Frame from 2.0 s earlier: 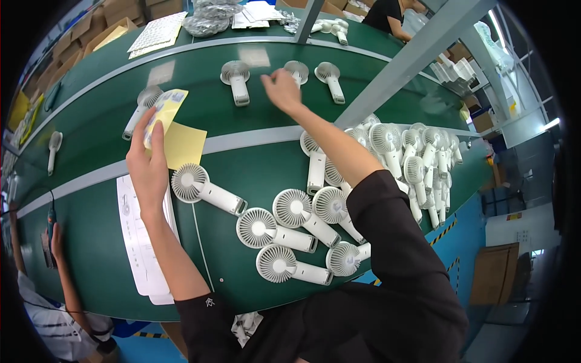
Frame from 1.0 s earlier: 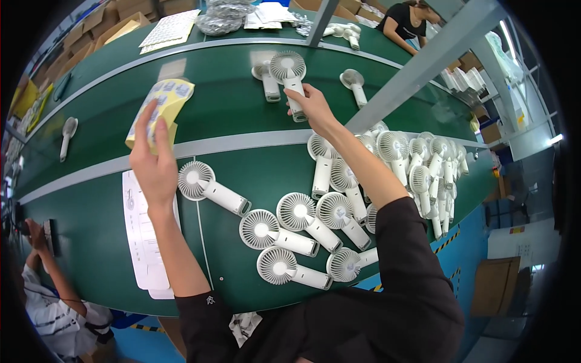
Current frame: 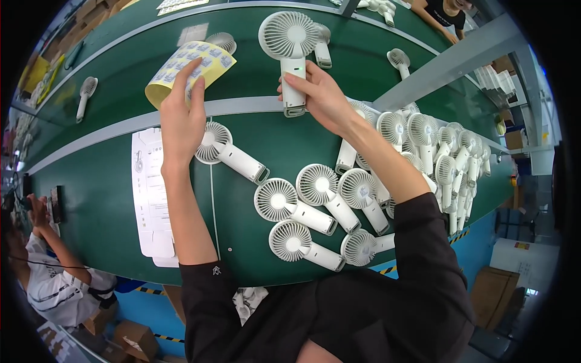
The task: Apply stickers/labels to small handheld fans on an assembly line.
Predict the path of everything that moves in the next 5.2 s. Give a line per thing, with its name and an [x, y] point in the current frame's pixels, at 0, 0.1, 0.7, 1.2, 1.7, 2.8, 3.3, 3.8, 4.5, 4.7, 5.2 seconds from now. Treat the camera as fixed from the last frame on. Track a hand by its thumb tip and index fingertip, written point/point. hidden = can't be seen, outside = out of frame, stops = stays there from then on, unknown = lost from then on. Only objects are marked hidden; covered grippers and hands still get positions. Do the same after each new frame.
yellow sticker sheet: [191, 70] [187, 71] [180, 75] [210, 77] [203, 75] [209, 93] [207, 91] [208, 77] [163, 60] [158, 73] [162, 68]
white handheld fan: [290, 58] [285, 60] [261, 99] [255, 136] [255, 136] [255, 132] [250, 131] [260, 134] [310, 57] stops
white handheld fan: [221, 44] [221, 44] [221, 44] [221, 44] [221, 44] [221, 44] [221, 44] [221, 44] [310, 51] [299, 49] [291, 40]
left hand: [201, 78]/[200, 62] [198, 80]/[198, 63] [192, 80]/[190, 61] [232, 97]/[219, 76] [224, 89]/[220, 81] [240, 114]/[216, 98] [242, 112]/[215, 103] [226, 92]/[207, 82] [142, 77]/[143, 62] [129, 85]/[136, 71] [156, 78]/[159, 65]
right hand: [286, 74]/[281, 69] [282, 78]/[278, 71] [259, 121]/[261, 104] [274, 100]/[276, 92] [230, 91]/[210, 83] [258, 120]/[258, 114] [253, 120]/[254, 102] [265, 159]/[287, 140] [305, 53]/[323, 57] [297, 54]/[309, 55] [289, 52]/[286, 55]

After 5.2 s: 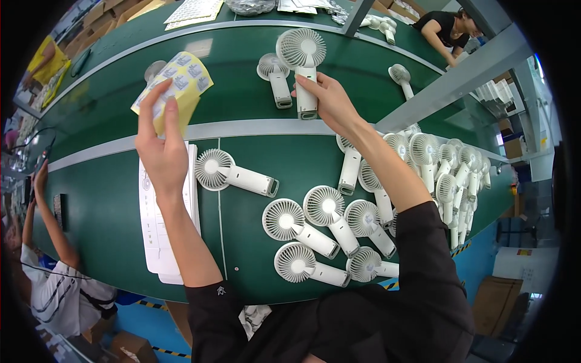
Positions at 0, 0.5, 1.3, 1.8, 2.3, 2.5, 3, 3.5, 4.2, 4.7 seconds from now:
yellow sticker sheet: [177, 88] [207, 89] [198, 88] [216, 95] [218, 99] [221, 91] [185, 107] [185, 110] [181, 101] [153, 97]
white handheld fan: [304, 68] [265, 88] [265, 94] [270, 156] stops
left hand: [171, 98]/[173, 85] [227, 102]/[229, 90] [202, 102]/[202, 84] [223, 115]/[216, 92] [220, 112]/[220, 104] [216, 104]/[212, 96] [168, 98]/[156, 88] [165, 100]/[153, 90] [167, 95]/[153, 85] [142, 102]/[130, 91]
right hand: [299, 76]/[295, 77] [265, 108]/[258, 95] [262, 116]/[257, 104] [276, 158]/[286, 150] [259, 112]/[252, 97] [261, 102]/[258, 94] [261, 138]/[264, 137] [261, 138]/[263, 136] [253, 135]/[256, 115] [278, 67]/[291, 56]

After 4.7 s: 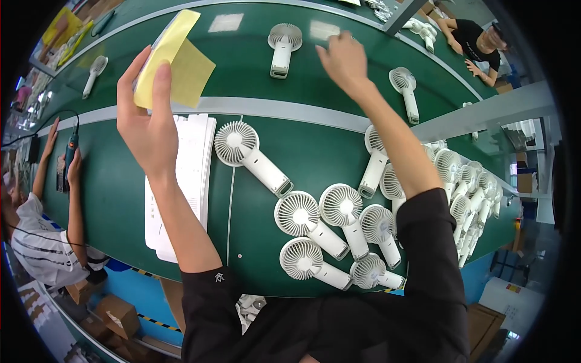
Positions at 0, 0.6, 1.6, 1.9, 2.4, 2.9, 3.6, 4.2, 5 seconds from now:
yellow sticker sheet: [174, 62] [180, 63] [207, 57] [199, 53] [236, 66] [282, 76] [265, 79] [221, 96] [225, 98]
white handheld fan: [283, 48] [275, 53] [333, 76] [329, 77] [302, 135] [309, 138] [309, 138] [293, 143] [292, 141]
left hand: [162, 65]/[149, 53] [167, 69]/[155, 55] [193, 67]/[193, 51] [193, 66]/[193, 49] [245, 81]/[245, 63] [281, 103]/[285, 82] [268, 87]/[273, 78] [280, 112]/[251, 86] [280, 114]/[252, 91]
right hand: [312, 52]/[327, 43] [265, 66]/[279, 65] [319, 83]/[298, 90] [315, 86]/[296, 91] [296, 147]/[303, 150] [319, 78]/[314, 60] [285, 91]/[284, 77] [297, 114]/[296, 112] [289, 121]/[294, 116]

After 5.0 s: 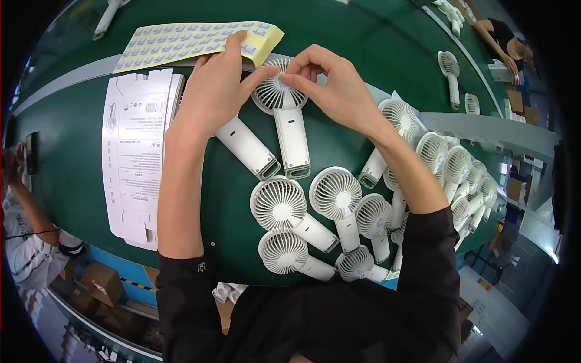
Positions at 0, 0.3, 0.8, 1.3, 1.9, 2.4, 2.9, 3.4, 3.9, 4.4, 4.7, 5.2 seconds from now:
yellow sticker sheet: [200, 45] [200, 46] [194, 45] [195, 44] outside outside outside [70, 28] [77, 19] outside outside outside
white handheld fan: [287, 112] [287, 112] [285, 112] [303, 131] [324, 135] [354, 122] [396, 13] [502, 110] stops
white handheld fan: [110, 13] [110, 13] [110, 13] [110, 13] [110, 13] [110, 13] outside outside outside outside outside [252, 47]
left hand: [273, 70]/[238, 37] [274, 68]/[239, 37] [268, 68]/[235, 38] [255, 66]/[236, 38] [217, 5]/outside [165, 0]/outside [100, 6]/outside unknown
right hand: [285, 80]/[292, 74] [285, 79]/[292, 75] [273, 89]/[287, 72] [272, 66]/[275, 59] [275, 112]/[295, 99] [279, 88]/[286, 81] [351, 12]/[370, 8] outside [211, 4]/outside outside/[280, 3] [313, 23]/[287, 22] [283, 83]/[248, 73]

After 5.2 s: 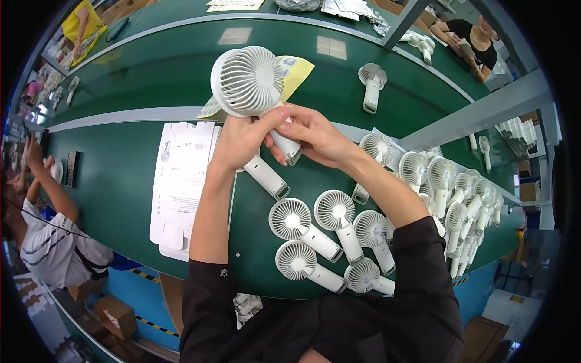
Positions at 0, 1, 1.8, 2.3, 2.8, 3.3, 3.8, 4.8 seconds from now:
yellow sticker sheet: [290, 74] [228, 70] [260, 83] [247, 72] [231, 94] [235, 92] [235, 91] [224, 75]
white handheld fan: [261, 103] [292, 94] [285, 147] [285, 147] [286, 150] [288, 148] [289, 146] [328, 75]
left hand: [283, 110]/[284, 108] [221, 75]/[216, 60] [264, 101]/[263, 82] [270, 110]/[256, 78] [272, 126]/[255, 103] [274, 125]/[255, 104] [276, 123]/[257, 103] [219, 83]/[216, 68]
right hand: [280, 124]/[262, 122] [290, 109]/[285, 104] [285, 112]/[288, 106] [281, 100]/[283, 94] [283, 127]/[288, 124] [282, 126]/[288, 124] [287, 115]/[296, 114] [250, 170]/[272, 162]

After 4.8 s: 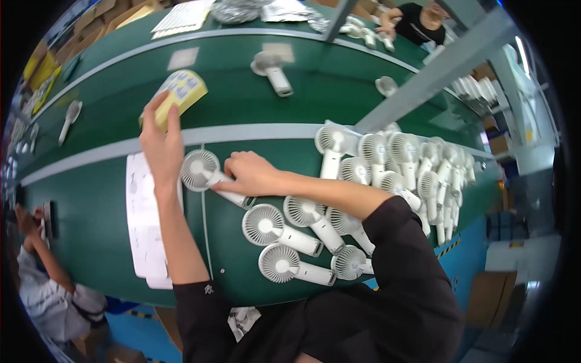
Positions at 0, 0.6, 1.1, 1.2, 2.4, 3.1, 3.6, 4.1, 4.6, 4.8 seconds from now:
yellow sticker sheet: [176, 96] [159, 96] [170, 100] [170, 108] [174, 91] [192, 94] [210, 101] [201, 108] [167, 127] [171, 124]
white handheld fan: [213, 179] [215, 163] [235, 121] [235, 121] [237, 104] [248, 102] [238, 165] [234, 165] [239, 172] [242, 170]
left hand: [172, 104]/[167, 90] [166, 103]/[165, 86] [195, 103]/[192, 94] [202, 102]/[196, 95] [161, 97]/[162, 84] [187, 97]/[182, 85] [208, 107]/[206, 92] [210, 110]/[212, 97] [220, 143]/[196, 115] [224, 141]/[202, 116]
right hand: [216, 185]/[236, 173] [220, 165]/[230, 169] [244, 123]/[240, 131] [245, 122]/[240, 129] [240, 125]/[248, 116] [248, 122]/[254, 113] [244, 162]/[254, 160] [227, 108]/[220, 98] [235, 165]/[238, 160] [230, 150]/[234, 146]

